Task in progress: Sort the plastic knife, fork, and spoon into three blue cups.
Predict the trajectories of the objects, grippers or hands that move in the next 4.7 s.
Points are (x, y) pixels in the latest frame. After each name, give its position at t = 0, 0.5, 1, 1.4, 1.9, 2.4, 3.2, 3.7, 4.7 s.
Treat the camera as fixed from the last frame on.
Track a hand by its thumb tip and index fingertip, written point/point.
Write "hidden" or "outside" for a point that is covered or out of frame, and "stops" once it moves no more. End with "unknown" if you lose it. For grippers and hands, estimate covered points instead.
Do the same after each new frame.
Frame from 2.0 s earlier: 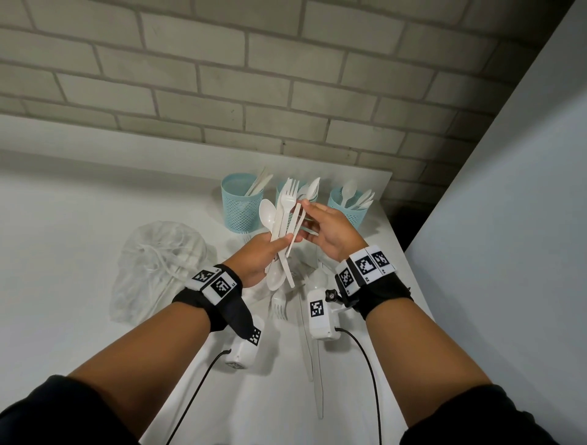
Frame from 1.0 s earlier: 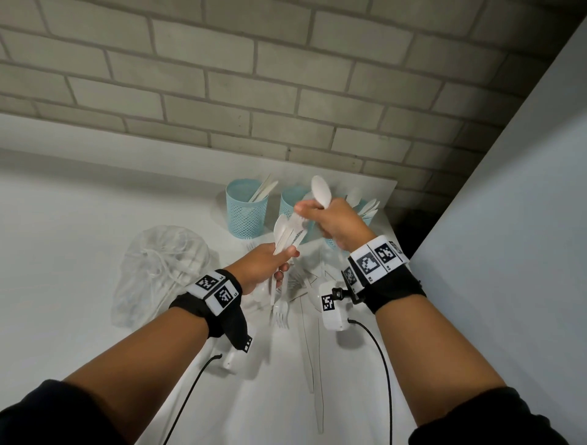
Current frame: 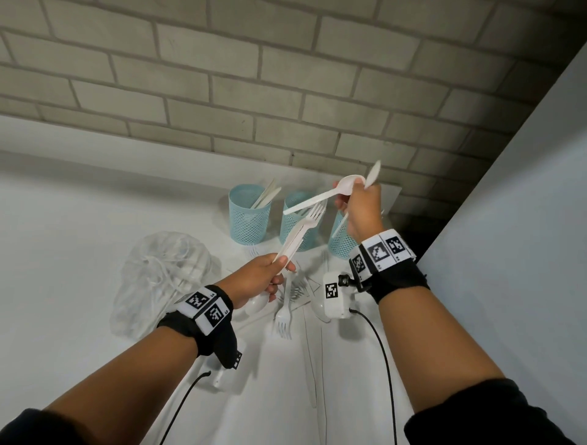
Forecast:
white plastic spoon: (361, 195) (407, 191) (375, 199) hidden hidden hidden hidden hidden hidden
white plastic spoon: (323, 195) (386, 194) hidden hidden hidden hidden hidden hidden hidden
white plastic spoon: hidden (279, 262) (283, 253) (286, 243) (291, 240) (311, 232) (346, 210) (367, 216) hidden
white plastic fork: (303, 229) (294, 213) (290, 206) (280, 197) (281, 193) (277, 206) (275, 192) (305, 196) (324, 179)
white plastic knife: (290, 243) (282, 225) (279, 221) (272, 215) (274, 213) (284, 214) (286, 201) (294, 207) (242, 157)
left hand: (286, 255)/(296, 271) (286, 240)/(297, 241) (287, 235)/(298, 231) (286, 225)/(295, 215) (289, 221)/(298, 211) (298, 219)/(305, 214) (301, 208)/(308, 206) (298, 207)/(316, 218) (246, 164)/(250, 151)
right hand: (358, 181)/(355, 180) (405, 185)/(420, 176) (376, 190)/(389, 177) (376, 180)/(377, 170) (291, 247)/(293, 261) (317, 237)/(320, 244) (374, 206)/(374, 214) (368, 192)/(373, 204) (353, 151)/(343, 147)

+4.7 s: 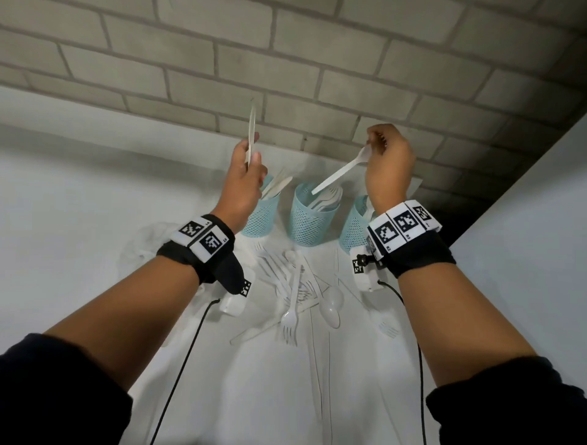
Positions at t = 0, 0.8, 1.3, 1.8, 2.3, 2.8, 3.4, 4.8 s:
white plastic fork: (341, 171) (321, 198) (328, 198) hidden hidden hidden hidden hidden
white plastic knife: (250, 142) (239, 142) (242, 163) (245, 181) stops
bunch of white plastic knives: hidden hidden hidden hidden (317, 367) (326, 360) (307, 330) (297, 293)
white plastic fork: (293, 303) (293, 303) (293, 303) (293, 303) (297, 303) (316, 305) (306, 323) (290, 293)
white plastic fork: (371, 312) hidden hidden hidden hidden hidden hidden (320, 293)
left hand: (254, 152)/(259, 135) (245, 149)/(243, 147) (268, 182)/(249, 161) (284, 284)/(258, 275) (300, 330)/(279, 309) (302, 327)/(288, 321) (305, 336)/(303, 332) (313, 284)/(318, 276)
right hand: (377, 141)/(365, 134) (330, 173)/(323, 170) (348, 241)/(353, 250) (345, 312)/(372, 310) (326, 346)/(349, 339) (316, 340)/(327, 339) (304, 331)/(309, 334) (298, 272)/(299, 277)

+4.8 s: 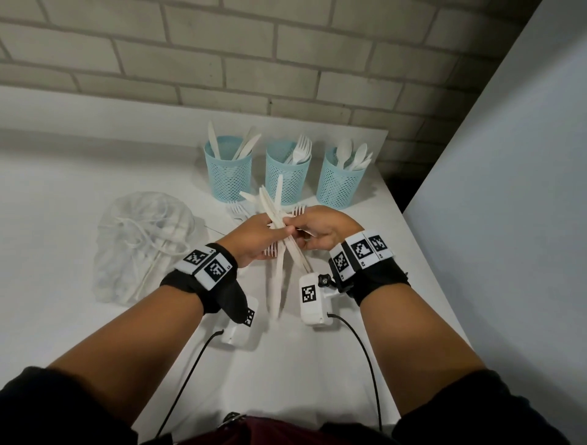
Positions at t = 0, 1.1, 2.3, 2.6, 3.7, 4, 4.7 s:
bunch of white plastic knives: (280, 239) (273, 228) (257, 191) (255, 199) (250, 198) (294, 182) (290, 170)
white plastic fork: (272, 237) hidden hidden hidden hidden hidden (253, 201)
white plastic fork: (301, 234) (306, 212) (287, 151) hidden hidden hidden hidden
left hand: (294, 228)/(298, 222) (280, 215)/(285, 221) (265, 189)/(269, 184) (264, 189)/(268, 190) (260, 177)/(269, 183) (255, 170)/(276, 187) (264, 181)/(282, 183)
right hand: (279, 222)/(280, 226) (300, 200)/(302, 213) (288, 138)/(269, 125) (270, 179)/(264, 172) (295, 162)/(290, 167) (269, 180)/(270, 183) (267, 183)/(272, 189)

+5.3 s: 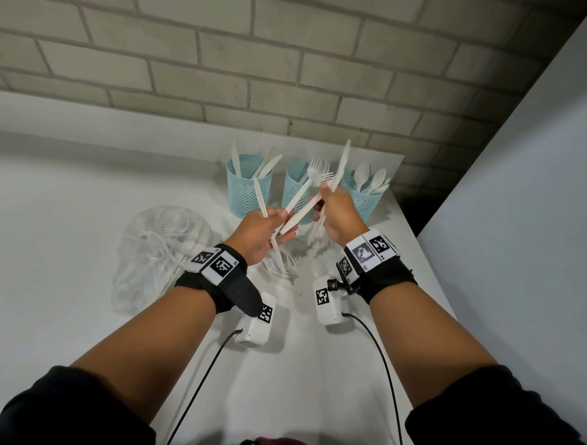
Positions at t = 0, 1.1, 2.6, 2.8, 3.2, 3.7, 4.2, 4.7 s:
bunch of white plastic knives: (330, 191) (304, 148) (255, 163) stops
white plastic fork: (270, 228) (267, 214) (280, 209) (307, 204) (331, 145) (312, 175) hidden hidden
pair of white plastic spoons: hidden hidden hidden hidden hidden (325, 256) (325, 256) (310, 259)
left hand: (287, 212)/(295, 213) (263, 203)/(274, 216) (274, 201)/(272, 194) (281, 188)/(279, 195) (282, 222)/(257, 222) (268, 244)/(234, 226) (278, 251)/(241, 232) (283, 253)/(254, 240)
right hand: (322, 185)/(314, 189) (304, 133)/(299, 136) (280, 199)/(279, 219) (303, 203)/(301, 209) (326, 145)/(329, 136) (323, 144)/(320, 145) (328, 238)/(344, 241) (305, 252)/(319, 247)

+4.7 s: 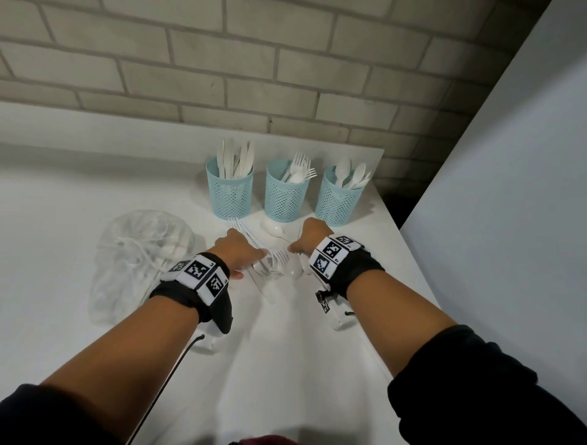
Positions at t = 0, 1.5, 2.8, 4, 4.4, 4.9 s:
pair of white plastic spoons: (295, 257) (297, 227) (286, 214) (277, 212) (319, 170) (295, 176)
white plastic spoon: (283, 236) (299, 197) (279, 190) (277, 195) (274, 199) (281, 201)
white plastic fork: (248, 234) (267, 205) (268, 195) (252, 192) (252, 194) (255, 196)
left hand: (267, 251)/(237, 241) (266, 210)/(269, 208) (285, 211)/(290, 203) (270, 200)/(280, 208) (273, 203)/(281, 208) (281, 206)/(282, 215)
right hand: (290, 250)/(304, 243) (294, 204)/(284, 201) (273, 194)/(269, 186) (289, 201)/(281, 197) (307, 193)/(308, 187) (277, 184)/(277, 194)

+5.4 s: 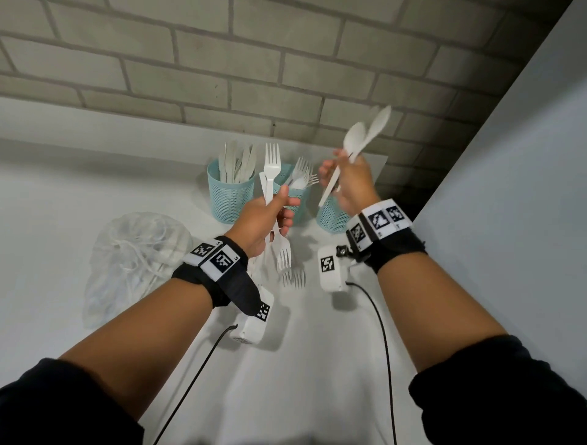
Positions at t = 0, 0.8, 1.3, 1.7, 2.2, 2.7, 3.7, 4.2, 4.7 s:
pair of white plastic spoons: (353, 156) (353, 161) (350, 181) stops
white plastic spoon: (344, 160) (353, 170) hidden hidden hidden hidden hidden hidden hidden
white plastic fork: (271, 184) (273, 188) (270, 192) (277, 203) (282, 198) (284, 204) (281, 209) (315, 154) (293, 179)
white plastic fork: (275, 223) (274, 226) (267, 225) (271, 229) (261, 225) (231, 206) (279, 206) (314, 158) (295, 182)
left hand: (287, 184)/(299, 202) (272, 183)/(289, 191) (270, 190)/(285, 191) (278, 199)/(289, 193) (266, 195)/(282, 190) (218, 183)/(230, 176) (245, 195)/(252, 191) (257, 223)/(261, 218) (259, 240)/(247, 239)
right hand: (342, 152)/(335, 155) (339, 160)/(359, 145) (351, 152)/(391, 130) (317, 142)/(323, 123) (280, 166)/(277, 164) (309, 188)/(300, 192) (299, 194)/(302, 196) (339, 126)/(336, 126) (293, 156)/(291, 161)

